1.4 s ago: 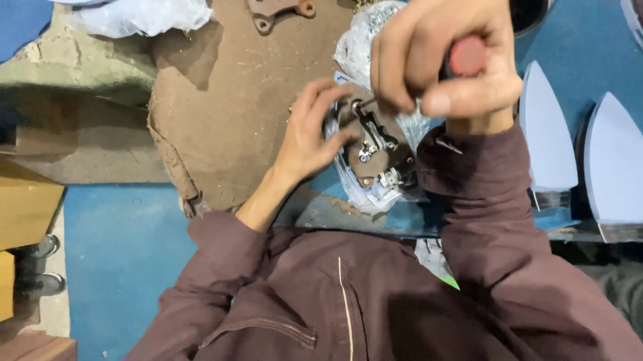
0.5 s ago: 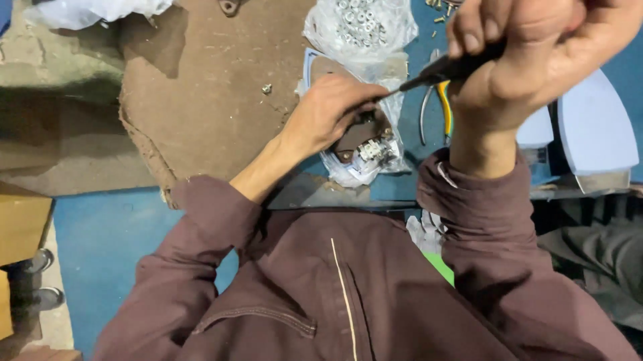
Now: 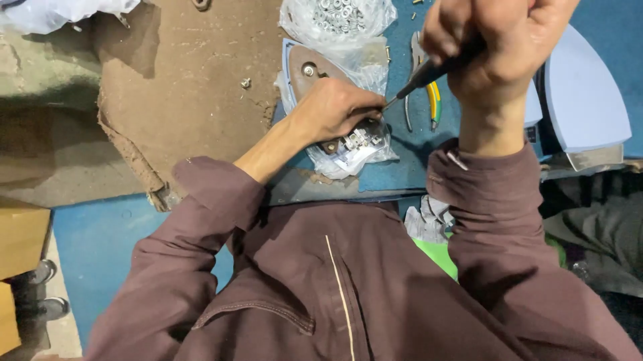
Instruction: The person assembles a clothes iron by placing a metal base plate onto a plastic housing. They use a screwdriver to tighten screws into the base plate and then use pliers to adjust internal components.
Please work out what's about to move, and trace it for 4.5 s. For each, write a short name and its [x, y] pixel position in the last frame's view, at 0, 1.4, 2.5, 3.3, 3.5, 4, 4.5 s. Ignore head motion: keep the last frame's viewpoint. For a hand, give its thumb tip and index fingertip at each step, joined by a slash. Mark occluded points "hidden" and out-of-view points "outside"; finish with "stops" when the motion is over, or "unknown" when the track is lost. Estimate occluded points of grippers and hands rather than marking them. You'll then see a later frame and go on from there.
black screwdriver with red cap: [442, 66] [423, 108] [371, 125] [274, 119] [345, 101] [351, 117] [348, 118]
left hand: [382, 114]/[385, 110] [312, 163]/[325, 152] [283, 138]/[300, 117] [266, 106]/[281, 132] [368, 109]/[378, 89] [367, 139]/[391, 142] [366, 151]/[362, 160]
right hand: [462, 8]/[495, 33] [367, 128]/[376, 122] [323, 149]/[333, 147] [328, 169]/[380, 102] [329, 167]/[377, 118] [328, 166]/[362, 121] [333, 162]/[359, 148]

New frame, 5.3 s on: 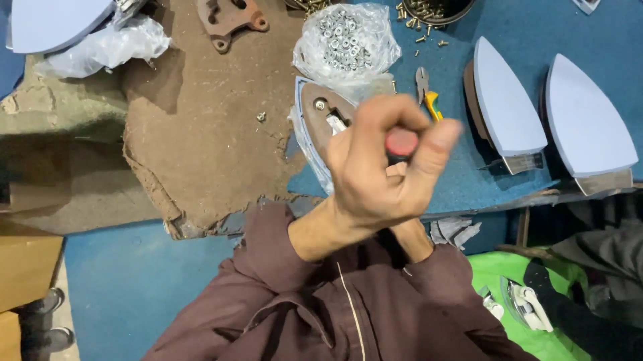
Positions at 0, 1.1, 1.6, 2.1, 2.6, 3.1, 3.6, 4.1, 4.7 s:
black screwdriver with red cap: [400, 146] [376, 152] [385, 133] [365, 135] [378, 139] [362, 157] [343, 92] [324, 29] outside
left hand: [454, 135]/[434, 124] [419, 173]/[373, 168] [344, 172]/[347, 132] [344, 176]/[333, 139] [343, 175]/[324, 149] [347, 181]/[329, 154] [317, 101]/[325, 81] [330, 108]/[315, 68] [331, 162]/[321, 125]
right hand: [369, 162]/[378, 132] [360, 192]/[379, 135] [432, 192]/[409, 153] [324, 120]/[364, 152] [398, 191]/[390, 168] [330, 116]/[359, 131] unknown

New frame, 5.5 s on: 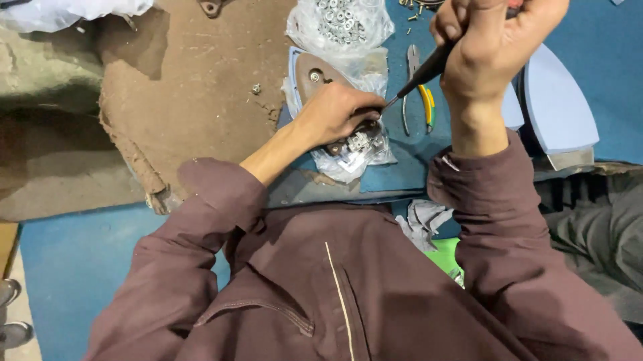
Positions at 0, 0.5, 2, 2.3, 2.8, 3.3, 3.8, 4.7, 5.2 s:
black screwdriver with red cap: [437, 64] [441, 54] [396, 132] [392, 59] [363, 79] [378, 77] [387, 81] outside outside
left hand: [381, 114]/[386, 105] [383, 111]/[386, 107] [339, 152]/[336, 146] [338, 144]/[332, 144] [318, 127]/[327, 101] [336, 139]/[329, 99] [336, 129]/[346, 109] [313, 65]/[322, 51] [323, 70]/[327, 60]
right hand: outside/[496, 11] outside/[489, 29] [425, 109]/[460, 126] [403, 77]/[397, 81] [384, 130]/[376, 122] [344, 68]/[374, 98] outside/[429, 11] outside outside

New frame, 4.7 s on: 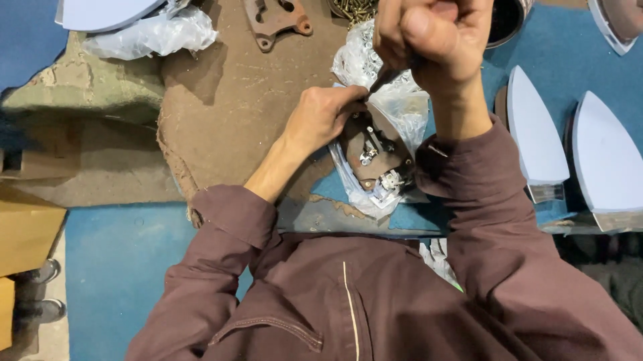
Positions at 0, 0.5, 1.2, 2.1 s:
black screwdriver with red cap: [402, 55] [430, 49] [434, 76] [438, 179]
blue iron base with brown metal plate: [372, 148] [372, 148] [372, 148] [354, 146]
left hand: [354, 107]/[364, 95] [363, 112]/[368, 103] [360, 178]/[347, 110] [362, 182]/[364, 176]
right hand: [412, 22]/[416, 41] [435, 78]/[437, 74] [449, 23]/[440, 41] [417, 226]/[426, 214]

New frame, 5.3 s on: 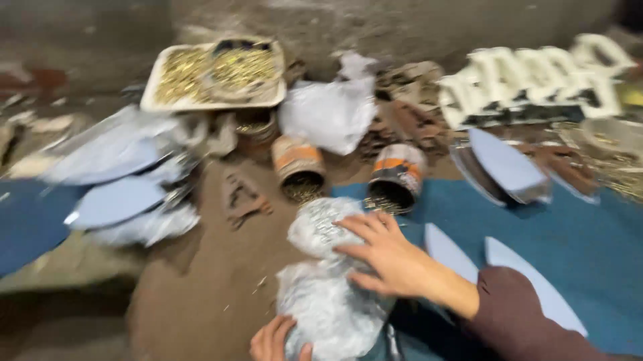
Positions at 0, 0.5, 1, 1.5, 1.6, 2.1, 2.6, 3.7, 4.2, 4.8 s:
blue iron base with exposed heating element: [119, 203] [119, 203] [128, 210] [124, 201] [122, 197] [176, 202] [360, 333] [306, 342] stops
clear plastic sheet: [327, 306] outside outside outside outside outside [317, 349] outside [303, 360] [303, 360]
left hand: [308, 340]/[294, 320] [97, 292]/[101, 276] [126, 235]/[110, 220] [84, 218]/[84, 231] [79, 212]/[77, 230] [135, 253]/[116, 241] [299, 343]/[283, 340] outside outside/[279, 316] outside/[269, 310]
right hand: [349, 277]/[336, 249] outside outside/[274, 352] outside/[257, 360] [252, 356]/[228, 332] [222, 237]/[215, 192] [387, 334]/[381, 324] [322, 329]/[319, 318] [321, 352]/[309, 317] [353, 316]/[353, 300]

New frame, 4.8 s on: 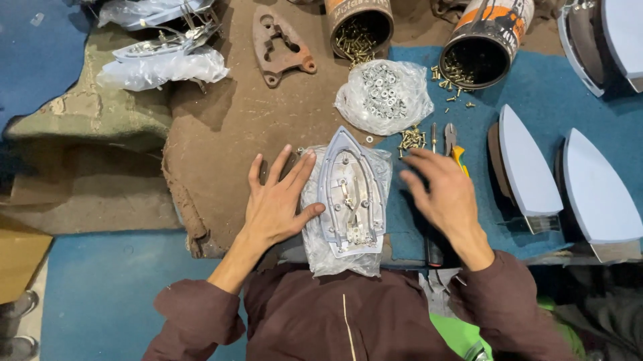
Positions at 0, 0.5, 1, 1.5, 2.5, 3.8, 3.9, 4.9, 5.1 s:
pliers with yellow-green handle: [454, 155] [455, 152] [422, 183] [417, 195] [375, 183] [380, 180] [382, 175] [387, 182] [387, 183]
left hand: [328, 209]/[313, 157] [325, 203]/[315, 160] [404, 213]/[410, 202] [393, 195]/[401, 236] [332, 202]/[323, 178] stops
right hand: [401, 175]/[403, 161] [443, 160]/[467, 154] [448, 185]/[410, 175] [422, 196]/[398, 177] [385, 168]/[412, 185] [378, 171]/[388, 206] [385, 174]/[405, 205] [391, 166]/[422, 180] [388, 168]/[419, 182]

